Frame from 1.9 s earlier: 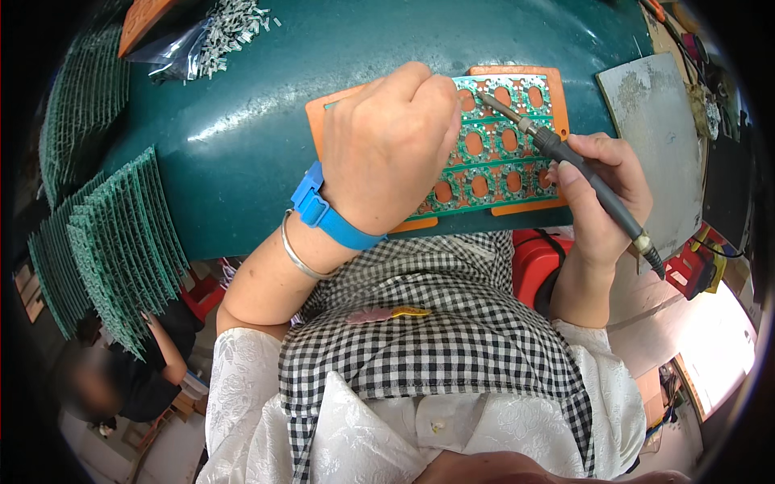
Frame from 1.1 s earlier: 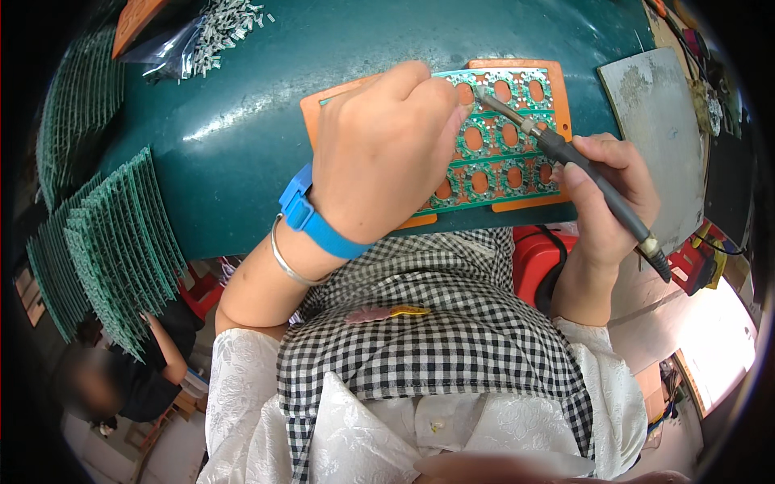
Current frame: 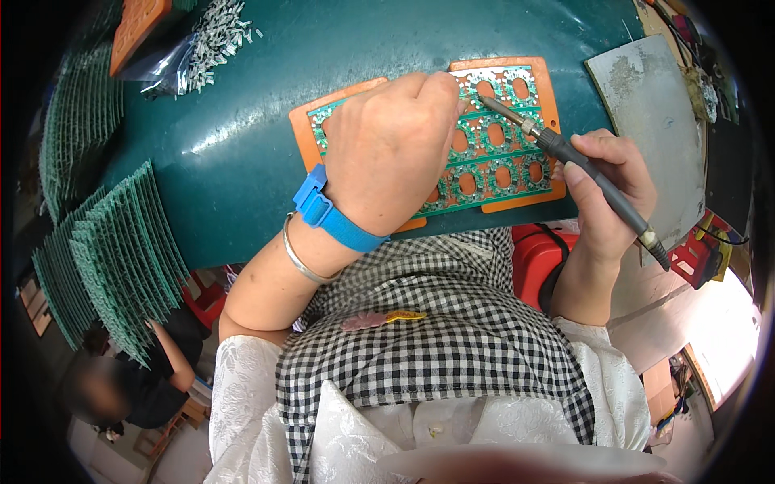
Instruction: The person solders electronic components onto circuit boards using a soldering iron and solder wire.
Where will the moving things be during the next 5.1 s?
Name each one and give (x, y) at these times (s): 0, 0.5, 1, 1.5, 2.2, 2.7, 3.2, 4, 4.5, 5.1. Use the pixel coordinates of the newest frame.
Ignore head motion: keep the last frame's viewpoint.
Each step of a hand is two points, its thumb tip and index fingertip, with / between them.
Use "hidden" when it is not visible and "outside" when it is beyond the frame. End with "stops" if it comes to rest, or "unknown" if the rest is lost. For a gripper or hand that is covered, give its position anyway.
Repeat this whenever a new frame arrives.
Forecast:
soldering iron with dark gray handle: (579, 162) (607, 162) (602, 157) (599, 156) (603, 159) (607, 159) (620, 165) (619, 152) (624, 157) (489, 238)
thin silver solder wire: (465, 100) (442, 101) (485, 93) (482, 92) (490, 104) hidden hidden (518, 85) (518, 108) (296, 183)
left hand: (452, 102)/(441, 105) (431, 99)/(421, 105) (466, 97)/(459, 94) (464, 98)/(456, 98) (477, 104)/(471, 104) (484, 102)/(475, 100) (479, 118)/(476, 114) (500, 83)/(498, 78) (497, 107)/(496, 103) (283, 198)/(279, 198)
right hand: (570, 167)/(578, 142) (603, 167)/(614, 141) (590, 160)/(601, 132) (586, 158)/(596, 133) (597, 162)/(607, 137) (600, 166)/(610, 138) (613, 171)/(623, 146) (610, 154)/(619, 130) (620, 163)/(629, 139) (493, 258)/(504, 227)

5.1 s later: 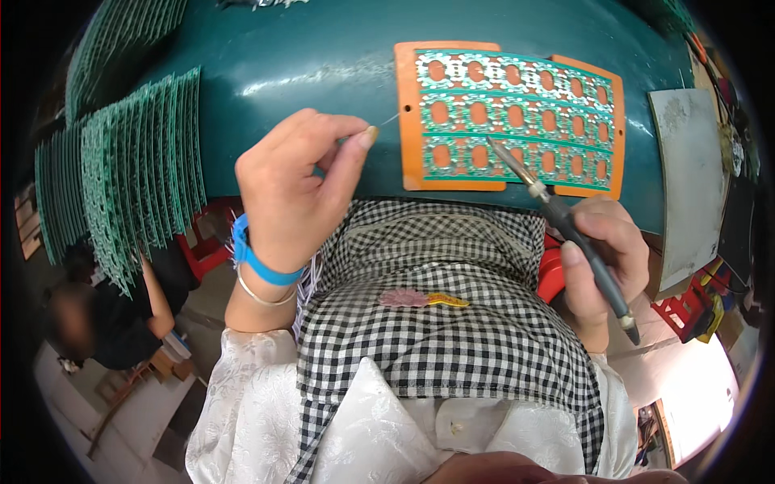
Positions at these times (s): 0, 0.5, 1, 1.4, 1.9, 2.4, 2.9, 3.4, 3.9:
soldering iron with dark gray handle: (569, 226) (541, 201) (539, 202) (566, 198) (564, 190) (712, 215) (728, 212) (603, 212) (571, 188)
thin silver solder wire: (384, 122) (446, 125) (451, 125) (441, 120) (442, 120) (447, 112) (451, 124) (471, 116) (471, 115)
left hand: (362, 135)/(360, 133) (430, 128)/(428, 125) (435, 128)/(431, 124) (421, 125)/(420, 123) (421, 125)/(420, 123) (419, 121)/(418, 120) (427, 132)/(418, 133) (456, 121)/(458, 115) (453, 118)/(454, 113)
right hand: (566, 248)/(586, 218) (531, 207)/(545, 182) (531, 212)/(545, 189) (560, 208)/(576, 183) (555, 199)/(568, 172) (712, 231)/(725, 214) (732, 190)/(740, 191) (601, 217)/(619, 196) (558, 189)/(572, 165)

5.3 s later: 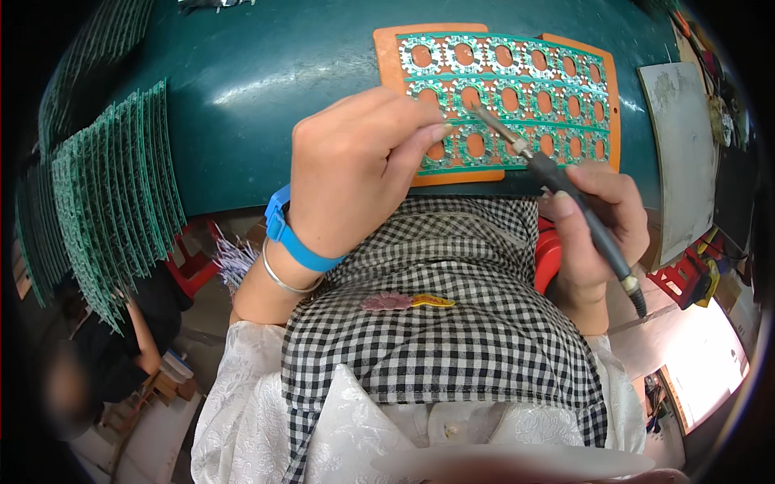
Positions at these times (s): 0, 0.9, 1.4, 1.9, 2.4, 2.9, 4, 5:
soldering iron with dark gray handle: (564, 188) (575, 175) (600, 185) (582, 191) (613, 182) (601, 175) (630, 189) (628, 182)
thin silver solder wire: (454, 125) (467, 100) (484, 108) (497, 115) (509, 106) (509, 99) (531, 122) (550, 111)
left hand: (433, 124)/(435, 116) (453, 104)/(447, 93) (462, 114)/(464, 104) (476, 117)/(481, 109) (489, 110)/(488, 107) (494, 105)/(492, 97) (507, 119)/(509, 117) (540, 110)/(544, 105)
right hand: (558, 199)/(578, 175) (566, 179)/(582, 156) (592, 194)/(607, 170) (576, 197)/(593, 183) (611, 191)/(624, 169) (594, 183)/(607, 160) (626, 200)/(640, 179) (625, 189)/(637, 168)

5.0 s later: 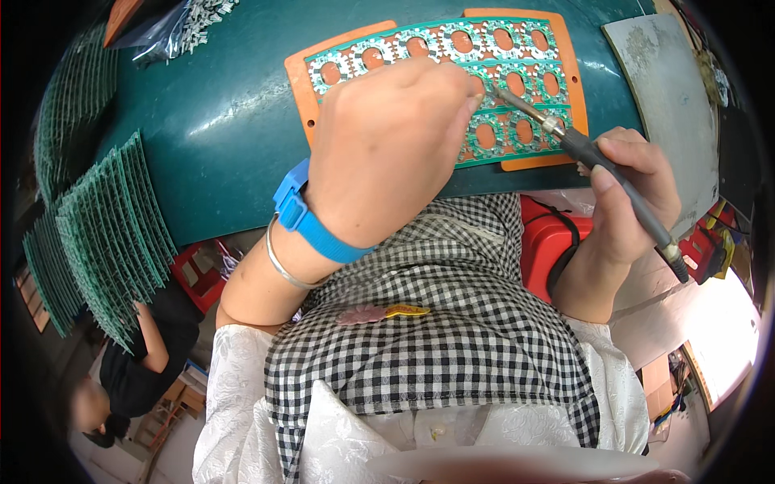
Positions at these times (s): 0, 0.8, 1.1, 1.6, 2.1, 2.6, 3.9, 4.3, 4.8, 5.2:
soldering iron with dark gray handle: (598, 162) (602, 170) (598, 171) (627, 163) (615, 156) (637, 168) (636, 156) (632, 153) (661, 162) (747, 195)
thin silver solder wire: (482, 97) (497, 101) (496, 99) (506, 96) (509, 81) (518, 87) (539, 82) (534, 75) (502, 117) (399, 177)
left hand: (471, 98)/(471, 92) (474, 103)/(476, 97) (481, 108)/(469, 107) (481, 97)/(478, 92) (487, 85)/(487, 76) (499, 88)/(502, 82) (524, 80)/(520, 71) (520, 76)/(511, 67) (479, 118)/(473, 114) (372, 187)/(364, 190)
right hand: (597, 171)/(608, 144) (597, 181)/(607, 156) (595, 183)/(606, 157) (628, 179)/(640, 152) (609, 163)/(620, 139) (637, 182)/(650, 154) (630, 165)/(643, 139) (625, 162)/(637, 136) (667, 181)/(676, 151) (744, 196)/(749, 183)

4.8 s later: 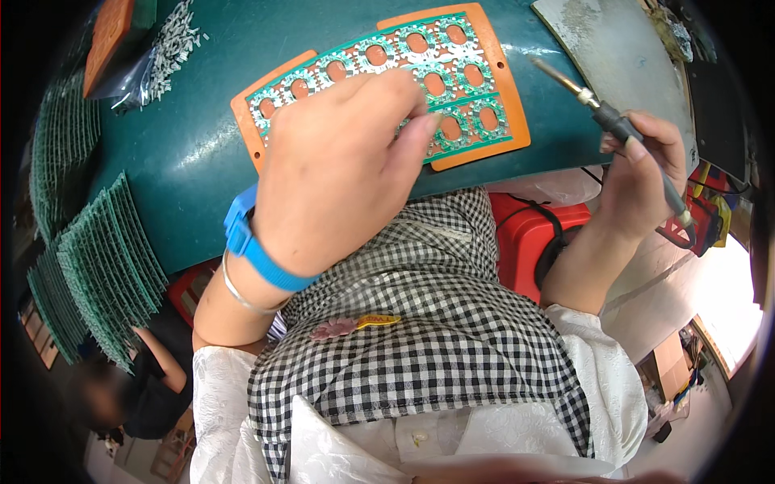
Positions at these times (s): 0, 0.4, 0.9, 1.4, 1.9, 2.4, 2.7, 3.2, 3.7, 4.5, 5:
soldering iron with dark gray handle: (624, 129) (725, 145) (695, 107) (463, 230) (443, 229) (469, 218) (468, 209) (459, 205) (466, 213) (492, 209) (494, 191)
thin silver solder wire: (442, 114) (354, 185) (290, 200) (308, 188) (324, 185) (321, 201) (325, 177) (334, 169) (340, 173) (356, 185) (366, 159)
left hand: (421, 118)/(413, 116) (332, 197)/(323, 201) (268, 218)/(260, 222) (292, 203)/(287, 200) (312, 194)/(306, 195) (312, 202)/(303, 201) (313, 185)/(308, 184) (317, 180)/(313, 176) (324, 180)/(321, 176) (343, 186)/(333, 185) (355, 166)/(348, 161)
right hand: (633, 147)/(637, 115) (722, 147)/(725, 133) (689, 84)/(697, 79) (456, 240)/(462, 214) (431, 237)/(439, 211) (465, 229)/(479, 200) (462, 215)/(471, 188) (452, 218)/(460, 187) (457, 223)/(466, 196) (488, 220)/(504, 198) (491, 196)/(501, 173)

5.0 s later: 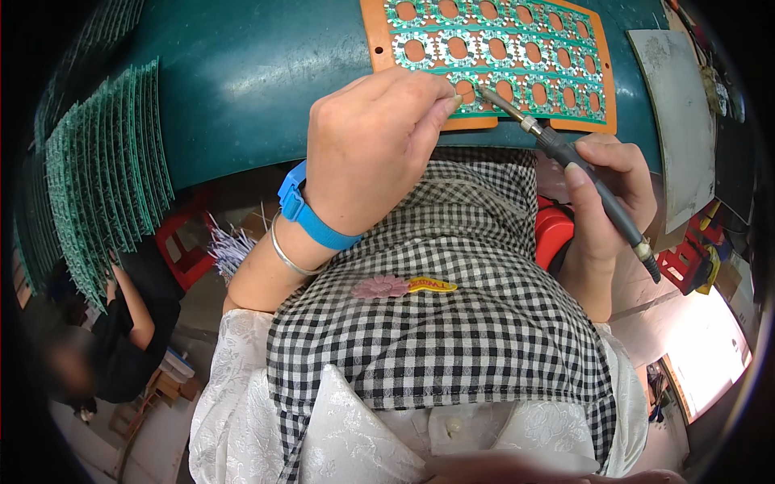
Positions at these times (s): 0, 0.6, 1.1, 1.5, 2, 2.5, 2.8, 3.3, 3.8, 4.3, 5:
soldering iron with dark gray handle: (574, 163) (584, 169) (587, 176) (619, 175) (601, 164) (622, 176) (605, 172) (631, 178) (615, 164) (613, 169) (617, 172)
thin silver solder wire: (464, 94) (471, 105) (485, 102) (481, 100) (504, 90) (515, 101) (514, 101) (513, 107) (521, 88) (526, 100) (536, 98)
left hand: (448, 99)/(446, 90) (453, 105)/(454, 96) (472, 106)/(474, 97) (465, 106)/(472, 101) (490, 94)/(492, 85) (498, 103)/(504, 96) (498, 102)/(506, 93) (501, 108)/(501, 102) (502, 93)/(506, 86) (505, 103)/(506, 95) (516, 105)/(514, 103)
right hand: (568, 168)/(585, 148) (578, 173)/(595, 155) (580, 180)/(598, 162) (621, 184)/(633, 163) (596, 169)/(611, 153) (620, 182)/(634, 167) (602, 178)/(616, 164) (632, 189)/(644, 174) (612, 168)/(625, 153) (612, 174)/(626, 160) (610, 178)/(624, 163)

